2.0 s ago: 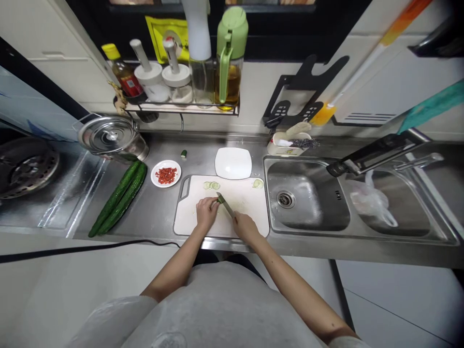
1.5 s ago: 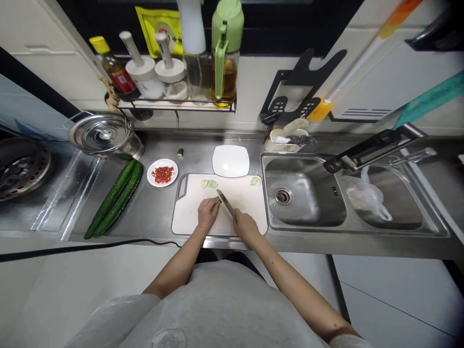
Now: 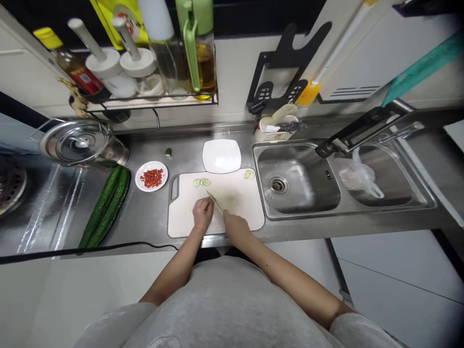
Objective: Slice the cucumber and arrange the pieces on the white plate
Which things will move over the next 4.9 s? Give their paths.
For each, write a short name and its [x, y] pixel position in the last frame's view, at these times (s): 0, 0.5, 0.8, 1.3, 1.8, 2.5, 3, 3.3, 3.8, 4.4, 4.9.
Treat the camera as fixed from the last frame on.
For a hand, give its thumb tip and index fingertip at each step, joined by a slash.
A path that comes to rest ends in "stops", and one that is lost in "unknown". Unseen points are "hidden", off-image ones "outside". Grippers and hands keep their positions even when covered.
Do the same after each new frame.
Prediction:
kitchen knife with black handle: [218, 205] [218, 204] [217, 203] [215, 202] [215, 201] [215, 201] [216, 201] [216, 200] [228, 201] [243, 208] [245, 209]
thin cucumber slice: hidden hidden hidden hidden hidden hidden hidden hidden hidden [223, 200] [212, 183]
left hand: [211, 202]/[213, 202] [210, 202]/[213, 201] [210, 202]/[213, 202] [210, 202]/[213, 202] [210, 202]/[213, 201] [210, 202]/[213, 202] [210, 201]/[213, 200] [211, 201]/[213, 200] [205, 201]/[203, 198] [226, 204]/[226, 202] [210, 182]/[211, 180]
right hand: [230, 219]/[226, 218] [228, 218]/[224, 216] [227, 217]/[224, 216] [225, 214]/[223, 215] [226, 214]/[222, 213] [225, 213]/[222, 213] [226, 213]/[223, 213] [227, 214]/[223, 211] [241, 211]/[237, 208] [250, 214]/[242, 205] [260, 215]/[252, 207]

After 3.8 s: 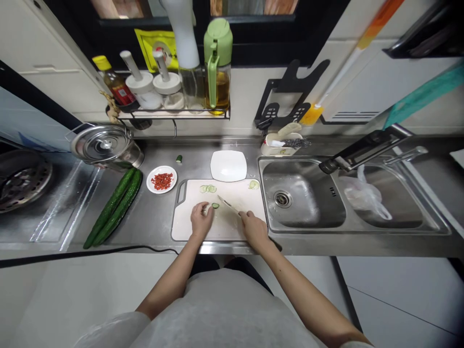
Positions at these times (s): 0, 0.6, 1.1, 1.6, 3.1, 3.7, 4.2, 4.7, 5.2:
kitchen knife with black handle: [232, 208] [247, 216] [249, 217] [246, 208] [230, 214] [229, 212] [228, 209] stops
thin cucumber slice: hidden [228, 206] [218, 190] stops
left hand: [211, 206]/[209, 202] [231, 210]/[230, 208] [216, 189]/[217, 187] [203, 196]/[203, 195] [216, 205]/[218, 204] stops
right hand: [245, 219]/[241, 215] [253, 221]/[246, 213] [263, 224]/[256, 215] [255, 218]/[251, 216] [238, 223]/[238, 225] [236, 223]/[236, 223] [235, 220]/[235, 221] stops

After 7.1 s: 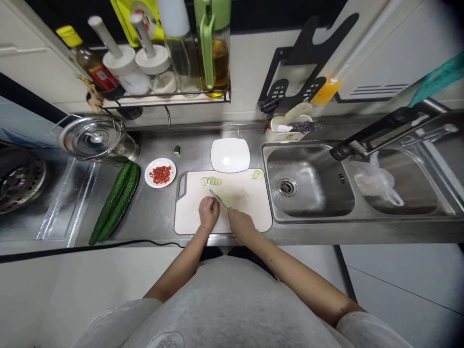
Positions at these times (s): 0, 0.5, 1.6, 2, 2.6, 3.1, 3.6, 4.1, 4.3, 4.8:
kitchen knife with black handle: [220, 201] [220, 200] [219, 200] [218, 199] [217, 198] [229, 198] [244, 206] [245, 217] [245, 216] [250, 211]
thin cucumber slice: hidden hidden hidden hidden hidden hidden [236, 200] [235, 208] [231, 200] [222, 184]
left hand: [216, 202]/[217, 205] [216, 201]/[217, 206] [215, 202]/[218, 205] [215, 202]/[217, 206] [215, 202]/[218, 206] [216, 201]/[217, 202] [218, 196]/[218, 189] [236, 209]/[235, 206] [230, 198]/[232, 198] [221, 182]/[221, 180]
right hand: [235, 216]/[231, 216] [234, 214]/[230, 214] [231, 212]/[228, 213] [229, 211]/[227, 212] [229, 210]/[226, 210] [237, 210]/[236, 209] [256, 213]/[247, 203] [253, 219]/[245, 211] [260, 220]/[251, 212] [267, 220]/[258, 211]

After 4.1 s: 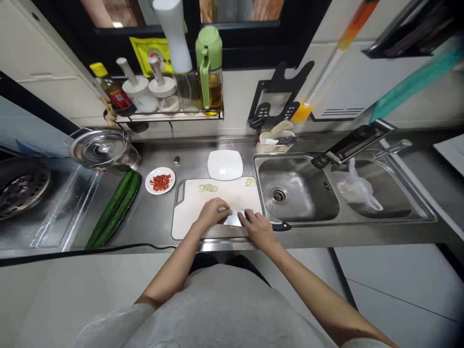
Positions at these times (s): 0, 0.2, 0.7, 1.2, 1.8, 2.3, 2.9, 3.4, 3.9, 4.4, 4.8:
kitchen knife with black handle: [239, 219] [239, 219] [244, 215] [243, 212] [224, 208] [227, 210] [226, 209] [225, 206] [224, 206] stops
thin cucumber slice: [229, 211] [226, 204] [218, 190] stops
left hand: [230, 211]/[229, 209] [225, 202]/[227, 202] [216, 188]/[217, 186] [213, 185]/[213, 185] [211, 204]/[210, 203] [217, 203]/[216, 202] [217, 204]/[218, 204] stops
right hand: [246, 221]/[239, 214] [253, 222]/[244, 215] [260, 223]/[251, 214] [257, 219]/[252, 211] [233, 216]/[232, 218] [234, 220]/[232, 221] [234, 219]/[233, 221] [234, 218]/[233, 218] [235, 220]/[233, 220] stops

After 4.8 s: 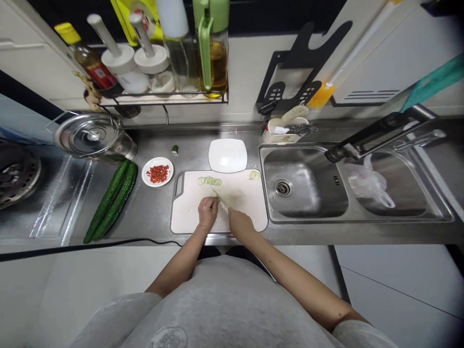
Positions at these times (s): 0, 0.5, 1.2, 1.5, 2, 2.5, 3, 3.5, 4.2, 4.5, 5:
kitchen knife with black handle: [222, 202] [222, 202] [220, 200] [220, 199] [219, 199] [220, 198] [234, 199] [239, 210] [246, 213] [248, 210] [242, 204]
thin cucumber slice: hidden hidden hidden hidden hidden [224, 203] [228, 197] [224, 201] [222, 184] stops
right hand: [236, 217]/[231, 216] [232, 216]/[228, 215] [231, 214]/[227, 214] [230, 214]/[227, 213] [228, 212]/[226, 212] [232, 211]/[228, 209] [246, 210]/[242, 205] [247, 212]/[241, 205] [260, 221]/[254, 212] [262, 219]/[257, 211] [249, 215]/[246, 213]

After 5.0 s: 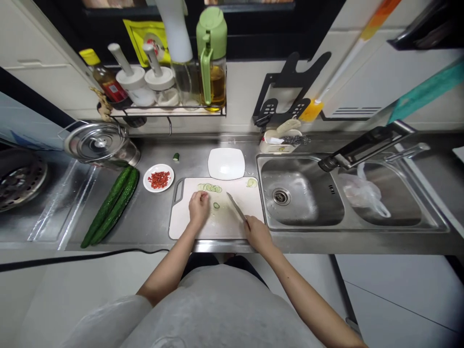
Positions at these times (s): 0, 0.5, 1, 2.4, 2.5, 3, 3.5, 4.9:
kitchen knife with black handle: [239, 210] [224, 209] [226, 211] [226, 212] [226, 212] [226, 214] [223, 212] [220, 209]
left hand: [207, 195]/[208, 195] [215, 206]/[216, 205] [218, 206]/[218, 206] [217, 206]/[218, 207] stops
right hand: [246, 221]/[243, 219] [233, 219]/[231, 222] [235, 222]/[234, 223] [236, 227]/[233, 225] [236, 226]/[233, 225] [236, 227]/[232, 226] [235, 227]/[231, 226] [229, 224]/[226, 223]

